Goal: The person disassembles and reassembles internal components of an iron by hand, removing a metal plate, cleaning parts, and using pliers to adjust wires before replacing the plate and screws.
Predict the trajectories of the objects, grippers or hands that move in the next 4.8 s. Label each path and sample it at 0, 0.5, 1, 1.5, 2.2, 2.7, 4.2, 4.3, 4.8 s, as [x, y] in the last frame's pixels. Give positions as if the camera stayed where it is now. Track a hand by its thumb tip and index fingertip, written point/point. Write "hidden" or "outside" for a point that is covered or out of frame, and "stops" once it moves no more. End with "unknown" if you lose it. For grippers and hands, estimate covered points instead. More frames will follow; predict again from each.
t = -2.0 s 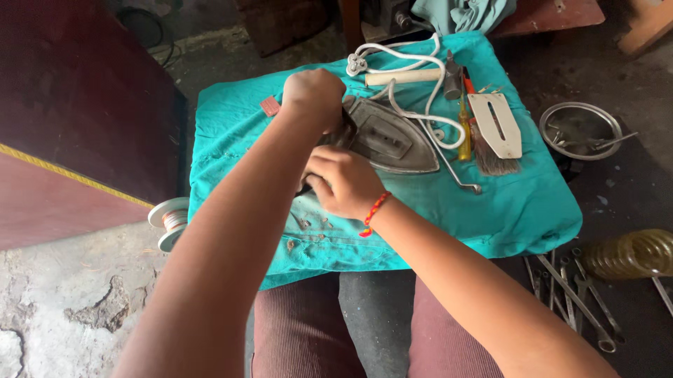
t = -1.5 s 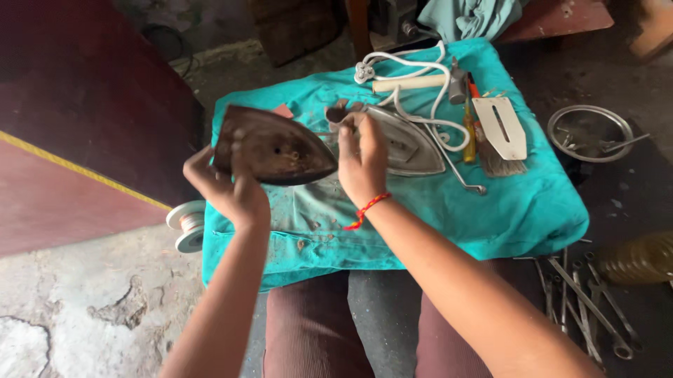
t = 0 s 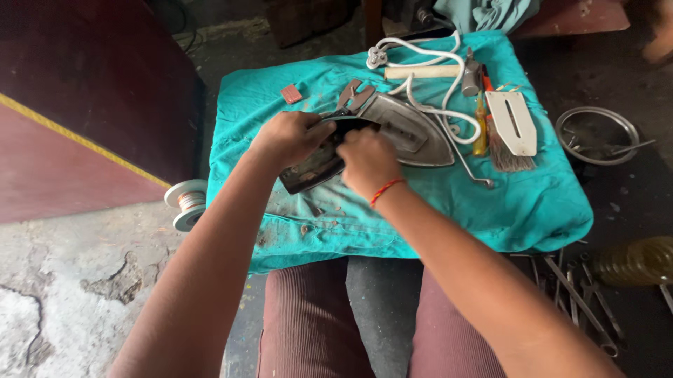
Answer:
dark metal iron cover shell: [326, 155] [323, 155] [328, 153] [325, 152] [330, 150] [335, 144] [338, 148] stops
left hand: [335, 125]/[322, 133] [333, 118]/[329, 122] [335, 124]/[335, 114] [333, 124]/[324, 126] [318, 133]/[323, 122] [323, 129]/[327, 122] [325, 140]/[324, 128] [328, 132]/[328, 126] [329, 128]/[325, 124]
right hand: [347, 162]/[344, 163] [333, 175]/[334, 174] [341, 169]/[344, 172] [332, 172]/[336, 173] [346, 165]/[349, 167] [343, 174]/[345, 177] [340, 196]/[344, 174] [347, 175]/[349, 153] [344, 188]/[341, 172]

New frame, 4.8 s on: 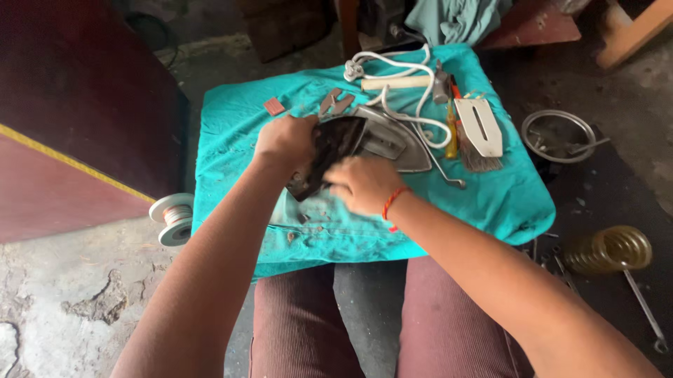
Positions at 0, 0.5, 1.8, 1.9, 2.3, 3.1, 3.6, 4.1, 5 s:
dark metal iron cover shell: [325, 153] [322, 158] [320, 161] [311, 165] [319, 161] stops
left hand: [316, 133]/[312, 130] [318, 134]/[313, 132] [336, 120]/[323, 127] [336, 121]/[324, 131] [329, 115]/[322, 133] [328, 112]/[326, 125] [328, 116]/[328, 124] stops
right hand: [332, 190]/[329, 175] [372, 140]/[364, 140] [337, 142]/[327, 129] [320, 160]/[316, 144] [328, 149]/[326, 138] [337, 137]/[328, 130] [325, 139]/[324, 128] [326, 141]/[323, 134] [332, 137]/[328, 135]

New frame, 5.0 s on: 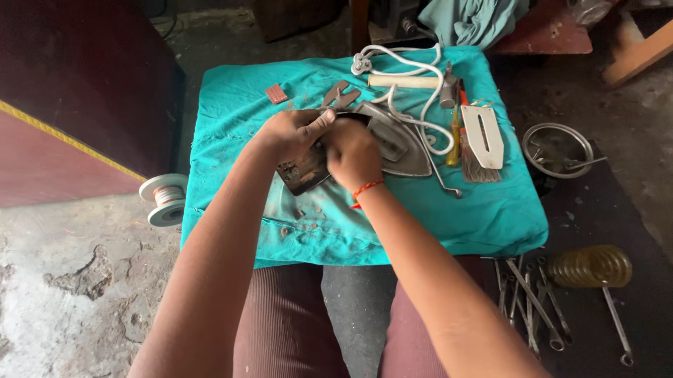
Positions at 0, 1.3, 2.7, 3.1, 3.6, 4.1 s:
dark metal iron cover shell: [316, 158] [320, 154] [323, 153] [312, 151] [306, 146] [302, 146]
brown sandpaper piece: hidden [367, 124] [395, 145] stops
white slotted heating element plate: [483, 135] [483, 135] [447, 115] [348, 165] [307, 164] [301, 158]
left hand: [332, 117]/[325, 117] [325, 128]/[314, 124] [327, 109]/[312, 135] [268, 146]/[259, 132] [294, 182]/[275, 149] [292, 178]/[275, 148]
right hand: [331, 136]/[327, 133] [382, 108]/[393, 97] [448, 151]/[466, 80] [371, 186]/[344, 144] [337, 197]/[311, 150] [333, 193]/[309, 150]

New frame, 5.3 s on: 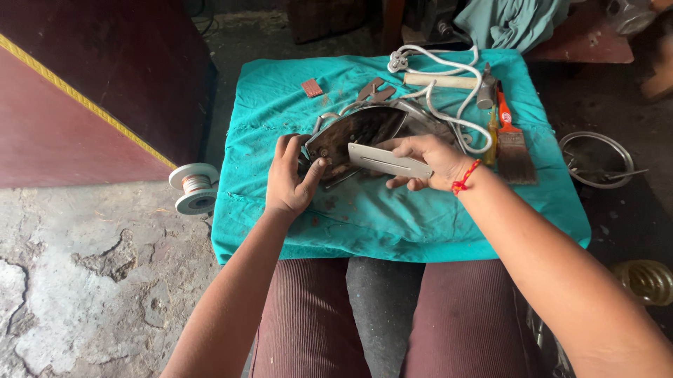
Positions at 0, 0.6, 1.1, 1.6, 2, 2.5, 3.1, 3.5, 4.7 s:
dark metal iron cover shell: [349, 136] [350, 133] [338, 131] [331, 132] [329, 130] [331, 132] [335, 136] [330, 133] [330, 134]
white slotted heating element plate: [389, 163] [371, 160] [361, 143] [359, 138] [352, 143] [362, 134] [369, 144] [359, 142] [367, 138]
left hand: [324, 160]/[310, 136] [322, 159]/[310, 136] [314, 155]/[310, 134] stops
right hand: [398, 152]/[374, 152] [395, 151]/[370, 150] [389, 127]/[376, 122] [384, 126]/[372, 117] [378, 133]/[363, 123] [387, 125]/[379, 115] [392, 131]/[383, 124] [386, 132]/[373, 123] [393, 129]/[383, 123]

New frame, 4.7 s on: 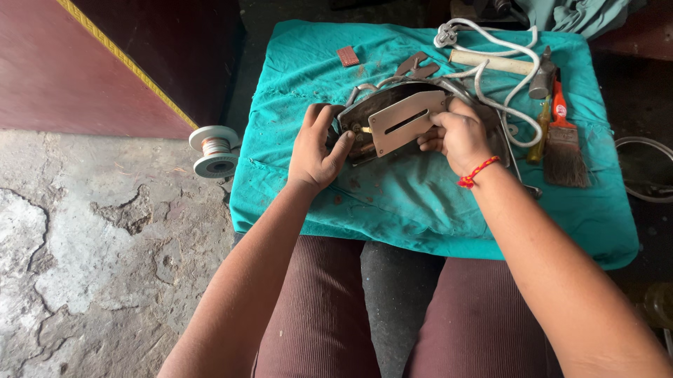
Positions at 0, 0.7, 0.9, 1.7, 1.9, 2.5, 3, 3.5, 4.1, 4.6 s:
dark metal iron cover shell: [371, 112] [377, 115] [376, 112] [380, 109] [390, 113] [384, 108] stops
white slotted heating element plate: [406, 122] [406, 123] [401, 122] [405, 123] [412, 135] [416, 120] [412, 122] [413, 119] stops
left hand: [351, 135]/[344, 108] [359, 139]/[339, 115] [370, 153]/[362, 138] [364, 149]/[359, 142] [368, 151]/[362, 122] [381, 138]/[379, 134] [377, 135]/[370, 135] [376, 142]/[366, 123] [371, 151]/[360, 122] [362, 152]/[359, 121]
right hand: [436, 115]/[425, 107] [440, 116]/[441, 102] [435, 118]/[442, 102] [432, 120]/[429, 100] [437, 129]/[426, 107] [437, 119]/[434, 97] [434, 122]/[431, 103] [437, 117]/[437, 100] stops

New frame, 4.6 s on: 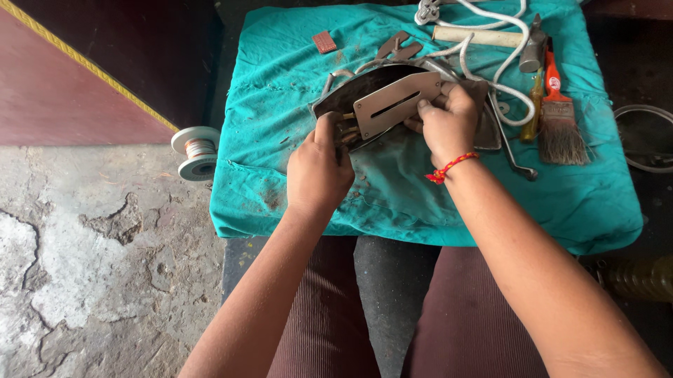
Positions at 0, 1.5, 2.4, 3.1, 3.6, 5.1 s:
left hand: [341, 148]/[334, 115] [337, 133]/[333, 121] [337, 142]/[338, 119] [337, 138]/[334, 115] [339, 141]/[336, 116] [339, 143]/[337, 121]
right hand: [422, 101]/[423, 86] [424, 98]/[430, 82] [406, 111]/[437, 77] [389, 120]/[424, 79] [367, 137]/[405, 84] [354, 139]/[377, 82]

